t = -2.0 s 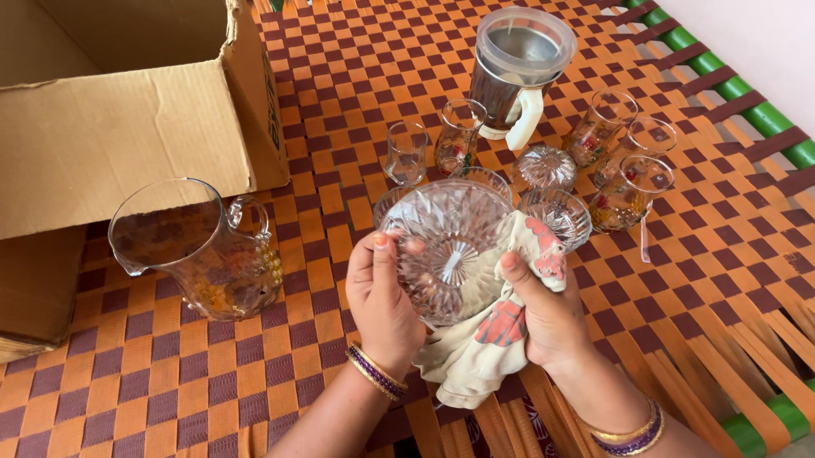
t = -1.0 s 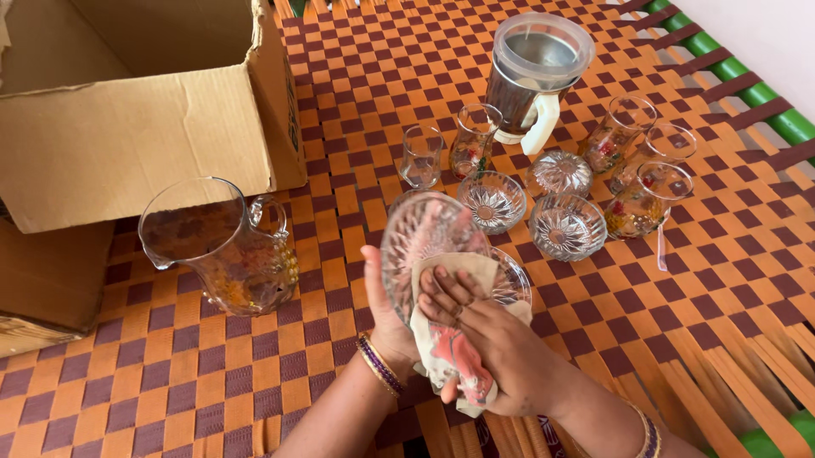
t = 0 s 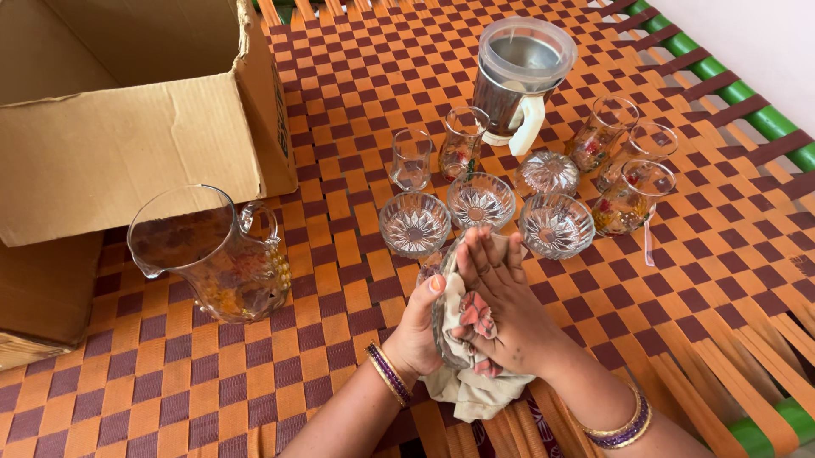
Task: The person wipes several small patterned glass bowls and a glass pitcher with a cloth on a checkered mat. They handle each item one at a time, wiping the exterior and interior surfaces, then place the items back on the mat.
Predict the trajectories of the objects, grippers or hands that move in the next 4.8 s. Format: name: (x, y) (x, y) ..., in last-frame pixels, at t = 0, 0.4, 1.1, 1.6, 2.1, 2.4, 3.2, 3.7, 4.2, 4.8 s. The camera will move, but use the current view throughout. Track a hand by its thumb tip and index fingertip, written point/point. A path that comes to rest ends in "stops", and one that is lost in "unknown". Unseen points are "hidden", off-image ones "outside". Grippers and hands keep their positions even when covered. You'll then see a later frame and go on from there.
patterned glass plate: (456, 303) (461, 301) (459, 317) (454, 278) (408, 261) (397, 257) (447, 283) (454, 293) (436, 280) (411, 264)
cream cloth with pink print: (471, 337) (484, 332) (477, 353) (453, 370) (456, 356) (440, 345) (452, 343) (465, 334) (467, 334) (448, 345)
left hand: (433, 278)/(481, 246) (451, 294)/(493, 243) (447, 270)/(489, 244) (399, 253)/(468, 238) (333, 241)/(411, 200) (322, 241)/(396, 196) (394, 248)/(488, 253) (410, 265)/(471, 264) (396, 266)/(448, 233) (346, 264)/(411, 197)
right hand: (452, 325)/(466, 244) (479, 287)/(514, 213) (463, 375)/(479, 256) (424, 402)/(419, 297) (441, 360)/(430, 277) (421, 397)/(413, 312) (453, 379)/(420, 284) (460, 343)/(451, 247) (445, 323)/(459, 244) (433, 360)/(422, 296)

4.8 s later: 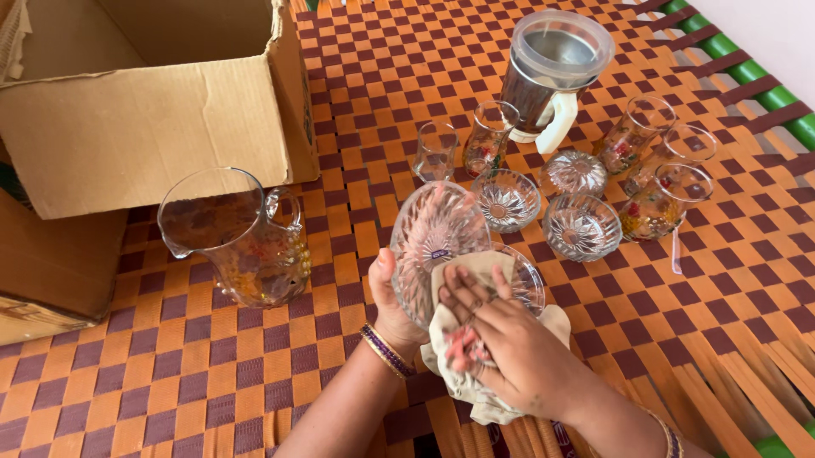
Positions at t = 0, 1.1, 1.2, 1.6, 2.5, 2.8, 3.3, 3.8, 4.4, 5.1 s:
patterned glass plate: (441, 254) (442, 253) (432, 247) (393, 233) (490, 275) (497, 287) (493, 296) (490, 292) stops
cream cloth with pink print: (474, 338) (477, 346) (474, 343) (466, 356) (456, 409) stops
left hand: (379, 250)/(443, 187) (406, 260)/(438, 188) (387, 247)/(432, 187) (320, 236)/(363, 176) (435, 234)/(468, 216) (453, 258)/(448, 271) (449, 277)/(434, 269) (444, 275)/(432, 267) (437, 272)/(434, 266) (446, 271)/(433, 262)
right hand: (458, 353)/(449, 288) (473, 332)/(470, 288) (476, 337)/(473, 293) (480, 434)/(443, 361) (531, 257)/(526, 238) (532, 264)/(528, 246) (521, 274)/(518, 258) (519, 272)/(515, 253) (516, 269)/(516, 248) (515, 265)/(511, 245)

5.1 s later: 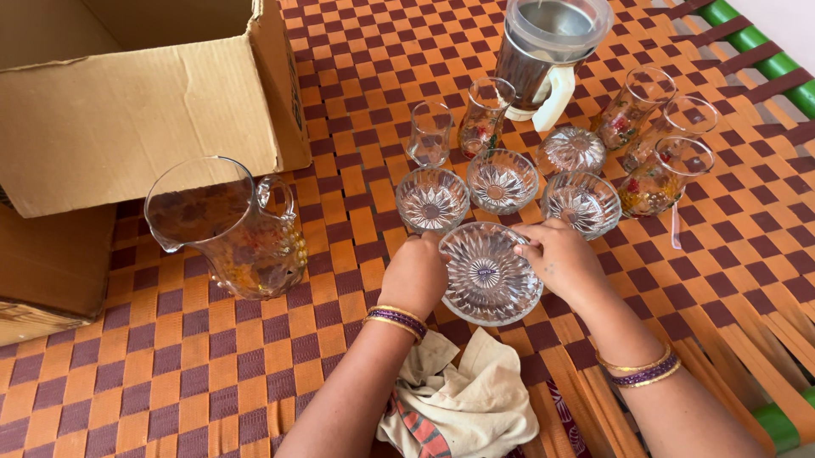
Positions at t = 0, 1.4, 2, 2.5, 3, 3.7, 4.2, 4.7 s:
patterned glass plate: (488, 272) (308, 338) stops
cream cloth with pink print: (461, 399) (456, 389) (456, 386) (452, 384) (325, 308) (303, 264) (341, 278) (316, 273)
floral glass pitcher: (236, 230) (236, 230) (236, 230) (213, 219) (196, 277) (239, 267) (264, 267) (245, 270)
left hand: (445, 256)/(431, 247) (457, 184)/(429, 184) (288, 227)/(128, 138) (276, 215)/(205, 148) (219, 246)/(215, 164) (265, 195)/(239, 183) (261, 229)/(264, 184) (269, 223)/(258, 184)
right hand: (516, 248)/(511, 228) (493, 419)/(470, 365) (475, 425)/(442, 361) (534, 365)/(533, 363) (388, 335)/(369, 262) (269, 297)/(283, 199) (303, 268)/(308, 200) (283, 264)/(311, 191)

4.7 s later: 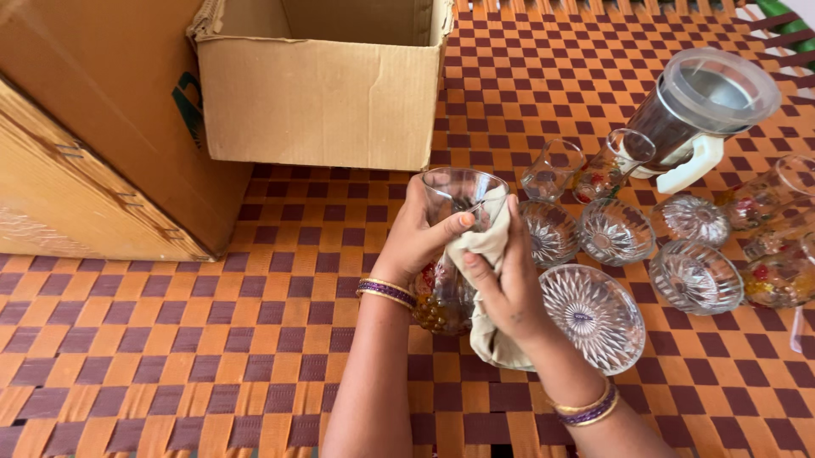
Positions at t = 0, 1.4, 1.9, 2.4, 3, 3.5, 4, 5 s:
cream cloth with pink print: (486, 270) (528, 254) (533, 254) (531, 266) (517, 295) (528, 276) (596, 247) (453, 270)
floral glass pitcher: (452, 251) (472, 261) (475, 258) (493, 245) (488, 246) (489, 243) (468, 224) (432, 219)
left hand: (470, 216)/(450, 179) (485, 275)/(477, 184) (497, 289)/(477, 184) (518, 242)/(527, 192) (516, 253)/(531, 204) (492, 241)/(514, 194) (499, 245)/(452, 164) (415, 229)/(429, 164)
right hand: (471, 254)/(508, 198) (502, 259)/(532, 254) (522, 261)/(543, 247) (503, 266)/(525, 249) (511, 263)/(547, 198) (509, 310)/(487, 226) (610, 234)/(637, 201) (447, 325)/(449, 259)

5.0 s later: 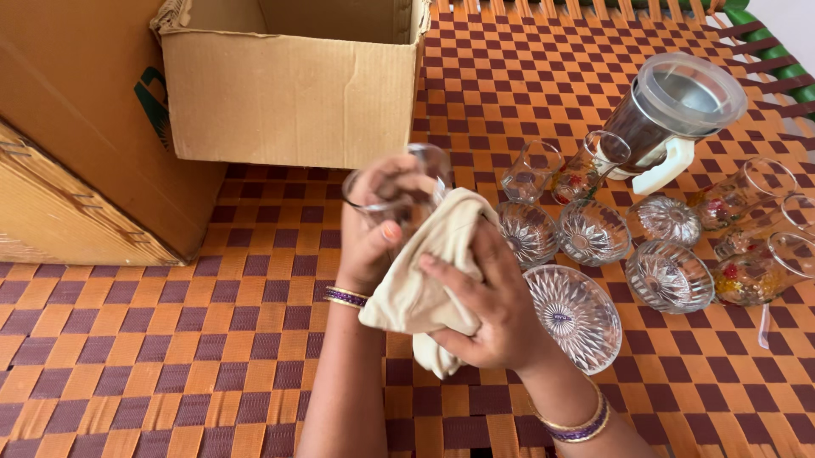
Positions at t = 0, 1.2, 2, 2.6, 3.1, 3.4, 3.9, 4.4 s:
cream cloth with pink print: (433, 274) (509, 288) (508, 285) (547, 246) (553, 251) (576, 242) (495, 279) (510, 318)
floral glass pitcher: (410, 223) (472, 221) (464, 209) (468, 224) (501, 236) (481, 238) (433, 249) (448, 243)
left hand: (394, 233)/(408, 167) (447, 257)/(426, 151) (436, 243)/(429, 136) (492, 256)/(455, 157) (528, 302)/(503, 166) (492, 286)/(475, 179) (462, 291)/(480, 207) (484, 271)/(524, 241)
right hand: (426, 329)/(428, 263) (573, 200)/(512, 197) (566, 207)/(506, 200) (535, 260)/(567, 210) (514, 296)/(542, 215) (640, 245)/(594, 200) (497, 279)/(481, 255) (488, 298)/(478, 277)

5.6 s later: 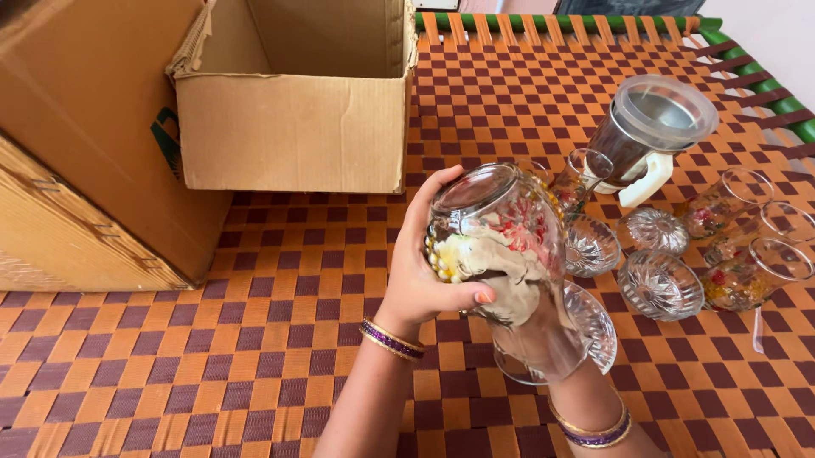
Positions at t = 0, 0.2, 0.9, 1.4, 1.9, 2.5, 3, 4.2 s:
cream cloth with pink print: (497, 261) (490, 270) (488, 264) (463, 254) (464, 242) (514, 283) (510, 237) (434, 234)
floral glass pitcher: (509, 265) (501, 267) (468, 231) (446, 223) (480, 248) (519, 273) (522, 260) (436, 226)
left hand: (491, 294)/(455, 166) (477, 293)/(455, 166) (401, 199)/(429, 188) (369, 183)/(414, 175) (462, 234)/(431, 170) (470, 249)/(460, 167) (525, 245)/(471, 191) (388, 199)/(402, 174)
right hand: (465, 289)/(461, 247) (462, 295)/(462, 260) (496, 293)/(479, 263) (493, 302)/(484, 263) (455, 270)/(456, 221) (477, 291)/(481, 252) (486, 263)/(483, 242) (452, 291)/(444, 257)

